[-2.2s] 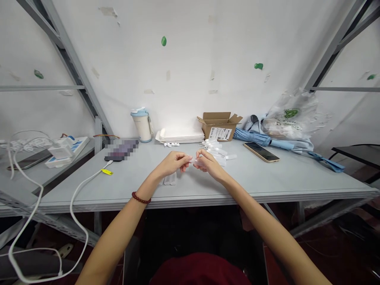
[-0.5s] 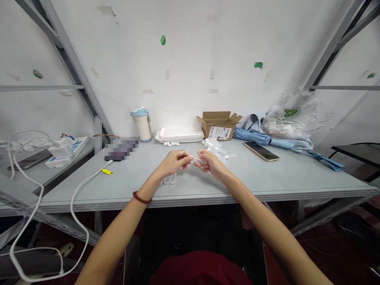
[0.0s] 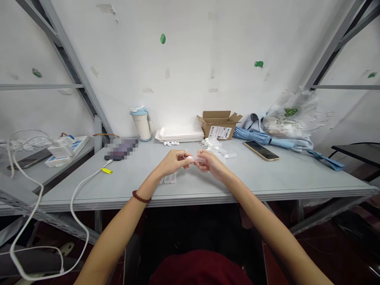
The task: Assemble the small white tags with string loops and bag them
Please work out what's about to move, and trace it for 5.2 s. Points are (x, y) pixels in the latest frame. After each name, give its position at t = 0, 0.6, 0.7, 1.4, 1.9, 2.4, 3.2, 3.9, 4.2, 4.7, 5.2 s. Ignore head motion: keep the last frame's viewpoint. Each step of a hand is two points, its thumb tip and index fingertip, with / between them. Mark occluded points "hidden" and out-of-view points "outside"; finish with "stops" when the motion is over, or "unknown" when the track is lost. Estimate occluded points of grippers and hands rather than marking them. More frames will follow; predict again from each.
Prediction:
small translucent plastic bottle: (195, 160) (195, 155) (196, 155) (196, 155) (196, 155) (197, 156) (196, 156) (196, 154) (221, 144) (220, 148) hidden
small white nozzle cap: (190, 158) (191, 156) (191, 155) (190, 156) (190, 155) (192, 157) (191, 155) (191, 153) (215, 144) (215, 148) hidden
left hand: (196, 160)/(193, 162) (194, 157)/(189, 162) (194, 155)/(190, 159) (193, 157)/(191, 162) (193, 153)/(190, 163) (195, 159)/(190, 166) (195, 154)/(190, 164) (192, 152)/(188, 161) (187, 149)/(185, 156) (181, 145)/(181, 152) (166, 138)/(170, 138)
right hand: (197, 155)/(201, 157) (195, 151)/(198, 159) (196, 150)/(199, 158) (196, 150)/(200, 159) (198, 149)/(198, 155) (197, 148)/(205, 158) (197, 149)/(205, 158) (199, 147)/(201, 155) (216, 145)/(215, 143) (221, 149)/(218, 147) (186, 150)/(183, 151)

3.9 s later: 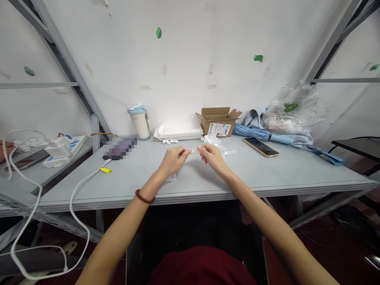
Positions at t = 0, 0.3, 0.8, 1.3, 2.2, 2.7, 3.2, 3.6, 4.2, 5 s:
small translucent plastic bottle: (195, 151) (220, 141) (220, 145) hidden hidden hidden hidden hidden hidden hidden
small white nozzle cap: (190, 151) (215, 141) (215, 145) hidden hidden hidden hidden hidden hidden hidden
small translucent plastic bottle: hidden hidden hidden (175, 160) (175, 159) (178, 159) (191, 152) (188, 155) (192, 156) (195, 158)
small white nozzle cap: hidden hidden hidden hidden (164, 142) (169, 142) (176, 143) (184, 147) (189, 150) (189, 153)
left hand: (191, 150)/(188, 159) (186, 147)/(184, 154) (179, 143)/(180, 150) (165, 136)/(169, 136) (162, 145)/(167, 143) unknown
right hand: (198, 145)/(201, 152) (216, 143)/(215, 141) (220, 147)/(217, 144) (185, 147)/(182, 149) (176, 157)/(173, 160) (178, 157)/(180, 163) (190, 158)/(186, 159) (190, 163)/(185, 164) (194, 155)/(194, 153) (195, 155)/(197, 151)

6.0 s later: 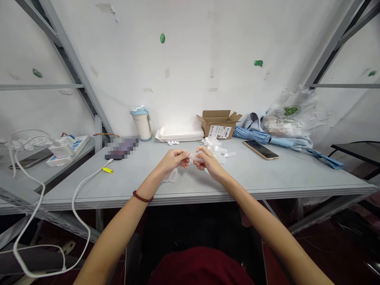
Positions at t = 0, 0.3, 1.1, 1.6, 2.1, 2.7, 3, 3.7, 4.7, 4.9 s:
small translucent plastic bottle: (194, 158) (193, 151) (194, 151) (193, 151) (195, 154) (214, 147) (225, 142) (224, 144) hidden hidden
small white nozzle cap: (189, 155) (186, 152) (187, 151) (187, 151) (189, 154) (209, 145) (219, 142) (219, 143) hidden hidden
left hand: (192, 152)/(189, 159) (188, 147)/(187, 158) (190, 150)/(188, 153) (189, 148)/(189, 157) (191, 153)/(190, 160) (188, 147)/(188, 153) (184, 144)/(187, 151) (178, 143)/(180, 148) (168, 145)/(173, 144) (168, 145)/(173, 144)
right hand: (196, 155)/(198, 152) (194, 153)/(195, 148) (196, 152)/(195, 150) (195, 153)/(193, 149) (197, 150)/(196, 153) (211, 142)/(212, 147) (228, 142)/(225, 139) (228, 147)/(220, 141) (177, 171)/(172, 170) (176, 175)/(171, 176)

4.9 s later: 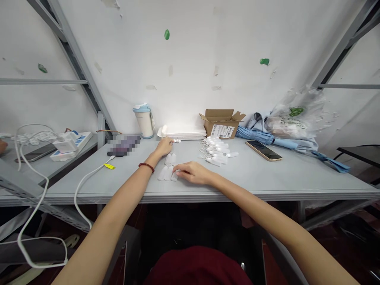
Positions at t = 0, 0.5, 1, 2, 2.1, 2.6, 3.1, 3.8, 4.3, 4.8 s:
small translucent plastic bottle: (175, 174) (182, 174) (190, 157) (193, 157) (194, 157) stops
small white nozzle cap: (173, 141) (172, 142) (182, 146) (189, 153) stops
left hand: (170, 143)/(175, 143) (171, 145)/(174, 145) (185, 146)/(181, 143) (192, 151)/(190, 154) (193, 152)/(190, 155) (192, 155)/(190, 153) (194, 152)/(188, 159) (195, 153)/(193, 159) (194, 154)/(190, 162) (195, 156)/(196, 154)
right hand: (177, 174)/(172, 175) (180, 174)/(178, 177) (191, 168)/(188, 165) (197, 161)/(193, 162) (198, 160)/(194, 160) (196, 156)/(197, 157) (195, 159)/(195, 159) (197, 156)/(197, 157) (196, 157)/(197, 158) (198, 153)/(199, 155)

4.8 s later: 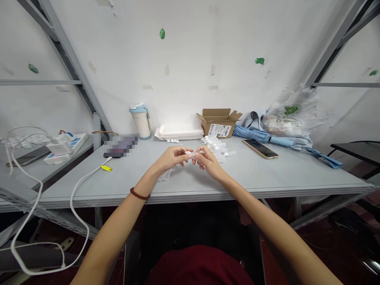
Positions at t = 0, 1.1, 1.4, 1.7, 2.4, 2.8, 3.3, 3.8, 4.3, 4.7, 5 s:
small translucent plastic bottle: (194, 156) (194, 154) (194, 152) (196, 155) (194, 151) (193, 154) (195, 154) (194, 154) (214, 143) (221, 148) (222, 149)
small white nozzle cap: (189, 154) (188, 152) (188, 151) (190, 154) (188, 151) (187, 154) (189, 153) (189, 153) (209, 141) (216, 148) (216, 149)
left hand: (193, 156)/(194, 154) (191, 153)/(190, 156) (190, 147)/(190, 159) (193, 154)/(189, 161) (190, 148)/(188, 158) (190, 149)/(188, 160) (193, 155)/(191, 158) (193, 154)/(191, 157) (183, 147)/(183, 149) stops
right hand: (195, 153)/(197, 154) (197, 149)/(197, 154) (197, 150)/(197, 151) (198, 148)/(199, 155) (194, 152)/(194, 152) (193, 156)/(191, 153) (195, 155)/(193, 156) (196, 153)/(194, 157) (213, 143)/(209, 141) (220, 148)/(217, 147) (220, 151)/(217, 149)

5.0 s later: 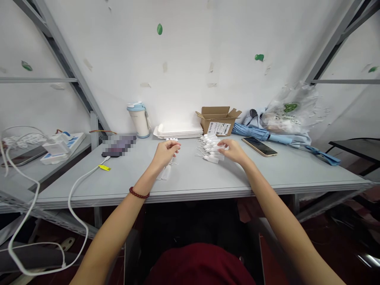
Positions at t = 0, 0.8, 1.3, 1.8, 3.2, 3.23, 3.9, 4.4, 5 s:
small translucent plastic bottle: (166, 173) (166, 173) (166, 173) (174, 173) (190, 156) (190, 156) (193, 156) (193, 157) (191, 152)
small white nozzle cap: hidden (168, 140) (166, 140) (164, 148) (185, 153) (186, 153) (188, 153) (188, 156) (186, 152)
left hand: (180, 146)/(181, 146) (166, 143)/(171, 140) (165, 145)/(168, 145) (161, 152)/(163, 153) (188, 154)/(187, 152) (188, 153)/(186, 152) (190, 154)/(190, 154) (192, 155)/(189, 162) (190, 149)/(187, 158)
right hand: (219, 150)/(216, 147) (174, 158)/(168, 158) (175, 172)/(165, 174) (178, 172)/(172, 175) (192, 159)/(189, 161) (193, 157)/(190, 159) (195, 151)/(197, 153) (194, 149)/(197, 154) (194, 151)/(193, 149)

